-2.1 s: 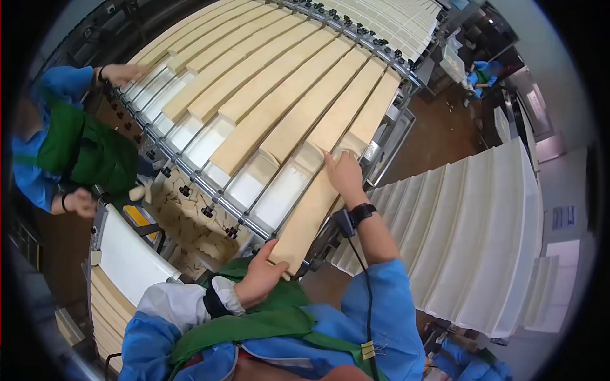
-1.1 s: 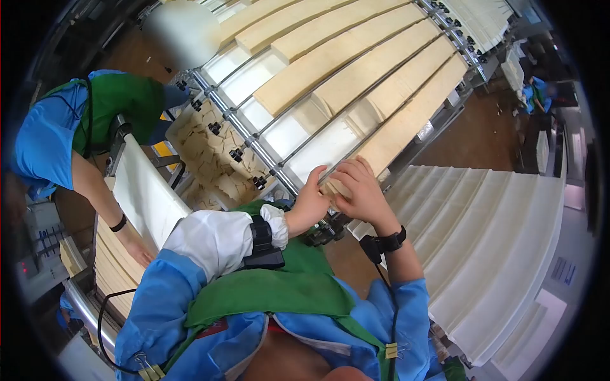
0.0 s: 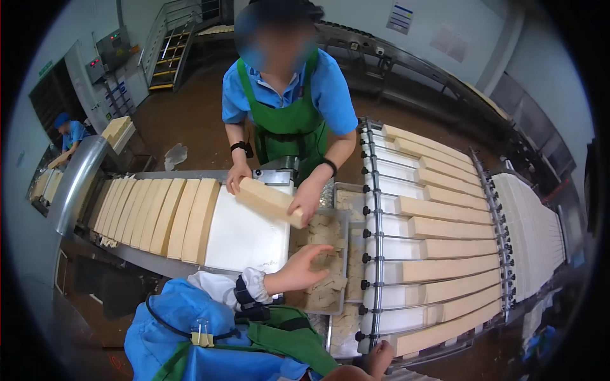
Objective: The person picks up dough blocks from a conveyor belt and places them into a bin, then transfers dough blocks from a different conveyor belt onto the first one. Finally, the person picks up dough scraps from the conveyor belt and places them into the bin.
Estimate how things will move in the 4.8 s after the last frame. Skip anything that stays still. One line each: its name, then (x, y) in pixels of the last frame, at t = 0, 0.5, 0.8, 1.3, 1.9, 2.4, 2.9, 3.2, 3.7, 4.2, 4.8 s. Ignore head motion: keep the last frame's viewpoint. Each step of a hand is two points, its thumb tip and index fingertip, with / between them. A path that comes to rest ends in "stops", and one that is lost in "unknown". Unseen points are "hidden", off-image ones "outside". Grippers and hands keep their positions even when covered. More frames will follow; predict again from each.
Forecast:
long dough block: (199, 221) (199, 221) (199, 221) (199, 221) (199, 217) (203, 219) (246, 231) (255, 244) (365, 309) (384, 324) (401, 320)
left hand: (327, 273)/(331, 247) (316, 276)/(321, 257) (314, 271)/(319, 251) (257, 253)/(256, 237) (200, 266)/(194, 250) (199, 256)/(198, 246) (221, 262)/(217, 237) (228, 262)/(224, 238) (324, 319)/(338, 297) (364, 340)/(372, 319) (383, 334)/(389, 316)
right hand: (378, 346)/(384, 343) (381, 340)/(395, 340) (383, 338)/(396, 340) (370, 307)/(381, 303) (201, 194)/(207, 179) (205, 190)/(212, 180) (265, 220)/(289, 204) (284, 247)/(283, 229) (400, 319)/(408, 297) (424, 303)/(431, 312) (440, 299)/(451, 308)

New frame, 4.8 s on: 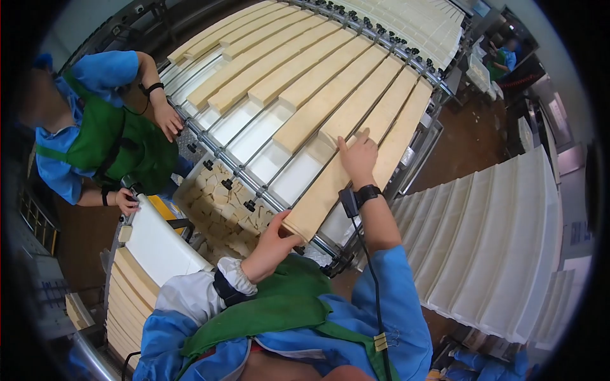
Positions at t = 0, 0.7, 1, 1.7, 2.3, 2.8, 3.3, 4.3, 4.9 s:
long dough block: (324, 192) (341, 160) (325, 164) stops
long dough block: hidden (135, 291) (135, 291) (135, 291) (135, 291) (135, 291) (140, 290) (167, 249) (243, 143)
small dough scrap: hidden (303, 213) (153, 189) hidden hidden hidden hidden hidden hidden
left hand: (301, 239)/(293, 212) (298, 225)/(298, 201) (159, 208)/(138, 191) (192, 256)/(188, 247) (159, 267)/(156, 261) (171, 319)/(156, 312) (172, 321)/(160, 310) (166, 281)/(150, 269) (213, 169)/(188, 151)
right hand: (339, 137)/(364, 132) (308, 215)/(300, 207) (310, 209)/(297, 208) (305, 222)/(295, 207) (293, 214)/(287, 205) (132, 294)/(123, 285) (120, 273)/(113, 260) (179, 229)/(167, 215) (262, 112)/(277, 95)

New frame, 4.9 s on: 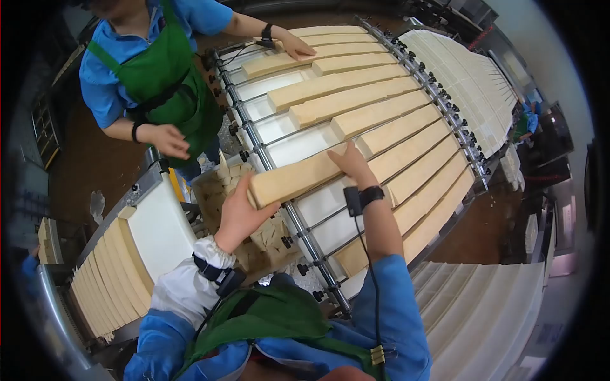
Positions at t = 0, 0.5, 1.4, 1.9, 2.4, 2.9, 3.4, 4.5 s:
long dough block: (300, 176) (320, 167) (347, 152) stops
long dough block: hidden hidden (123, 273) (123, 273) (123, 273) (123, 273) (124, 271) (178, 260)
left hand: (273, 204)/(251, 172) (271, 185)/(261, 172) (205, 239)/(202, 230) (116, 257)/(102, 255) (155, 285)/(133, 269) (164, 309)/(146, 297) (150, 306)/(144, 291) (172, 286)/(158, 269)
right hand: (330, 154)/(348, 141) (289, 189)/(301, 183) (324, 203)/(346, 175) (327, 203)/(355, 172) (207, 251)/(197, 231) (150, 283)/(139, 268) (119, 245)/(115, 227) (205, 245)/(193, 228)

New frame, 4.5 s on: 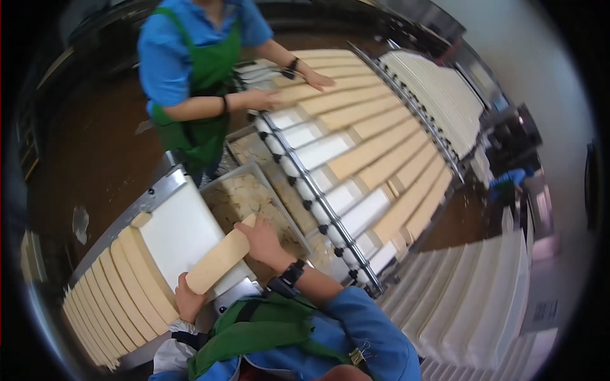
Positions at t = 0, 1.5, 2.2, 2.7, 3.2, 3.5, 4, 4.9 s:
long dough block: (221, 259) (400, 216) (379, 205) stops
small dough scrap: hidden hidden (304, 240) (279, 263) (293, 263) (289, 261) (286, 255) (281, 260)
left hand: (205, 292)/(188, 275) (367, 225)/(357, 211) (299, 242)/(295, 226) (267, 264)/(275, 262) (292, 262)/(288, 263) (297, 264)/(294, 265) (285, 260)/(280, 239) (276, 257)/(278, 248)
right hand: (250, 240)/(238, 224) (365, 219)/(367, 202) (323, 259)/(325, 239) (281, 265)/(281, 254) (299, 267)/(297, 257) (304, 248)/(305, 236) (288, 262)/(286, 253) (287, 273)/(280, 251)

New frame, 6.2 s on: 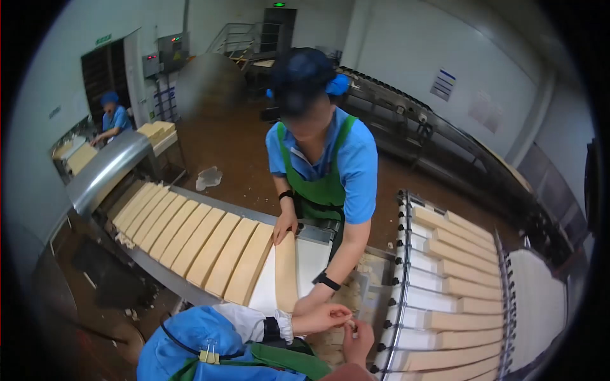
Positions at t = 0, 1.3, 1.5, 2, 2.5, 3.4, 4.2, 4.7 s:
long dough block: (250, 263) (251, 260) (252, 261) (290, 275) (371, 290) (444, 301) (453, 302) (453, 302)
long dough block: (232, 255) (232, 255) (232, 255) (232, 255) (232, 255) (232, 255) (232, 255) (265, 275)
left hand: (344, 317)/(346, 312) (239, 300)/(236, 284) (246, 300)/(240, 288) (263, 305)/(259, 281) (331, 300)/(336, 278) (421, 298)/(419, 294) (307, 300)/(303, 283) (255, 313)/(243, 292)
right hand: (344, 325)/(351, 321) (255, 241)/(265, 229) (258, 233)/(269, 224) (308, 276)/(321, 252) (393, 299)/(400, 283) (431, 358)/(440, 353) (383, 287)/(392, 278) (267, 244)/(276, 230)

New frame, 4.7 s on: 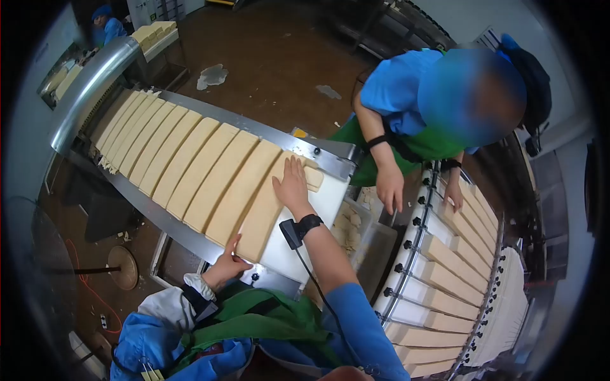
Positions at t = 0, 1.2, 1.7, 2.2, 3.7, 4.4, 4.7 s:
long dough block: (266, 210) (298, 241) (403, 310) (420, 319) (441, 328) stops
left hand: (251, 267)/(238, 234) (267, 256)/(267, 230) (380, 320)/(392, 294) (407, 325)/(412, 299) (325, 269)/(319, 250) (290, 261)/(283, 247) (267, 225)/(259, 205)
right hand: (274, 177)/(288, 158) (334, 244)/(340, 232) (418, 325)/(432, 307) (428, 318)/(440, 319) (426, 271)/(442, 269) (411, 302)/(438, 292) (420, 330)/(440, 325)

